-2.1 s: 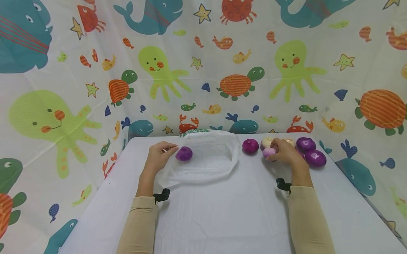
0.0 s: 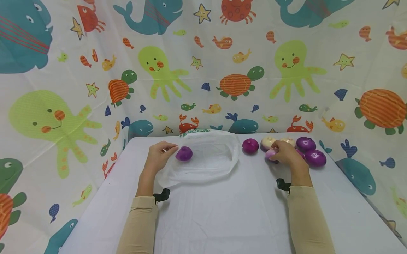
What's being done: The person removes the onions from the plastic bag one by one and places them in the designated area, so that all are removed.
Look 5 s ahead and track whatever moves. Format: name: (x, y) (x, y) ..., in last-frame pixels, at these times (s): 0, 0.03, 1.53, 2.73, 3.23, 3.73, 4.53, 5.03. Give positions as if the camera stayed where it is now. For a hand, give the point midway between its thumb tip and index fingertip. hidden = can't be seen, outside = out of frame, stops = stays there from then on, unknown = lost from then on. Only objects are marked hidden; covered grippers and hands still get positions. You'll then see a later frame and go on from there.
right hand: (267, 153) (267, 153) (239, 140) (213, 151) (203, 154) (192, 156) (184, 151) (179, 153)

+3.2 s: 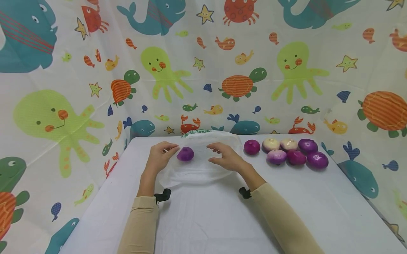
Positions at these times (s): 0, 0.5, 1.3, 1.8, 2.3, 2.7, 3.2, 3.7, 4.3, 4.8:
purple onion: (185, 155) (185, 155) (185, 155) (185, 154) (184, 156) (186, 158) (192, 158) (206, 152) (224, 147) (237, 141)
right hand: (204, 154) (193, 156) (186, 152) (181, 153) (178, 157) (179, 159) (185, 158) (199, 153) (217, 148) (231, 142)

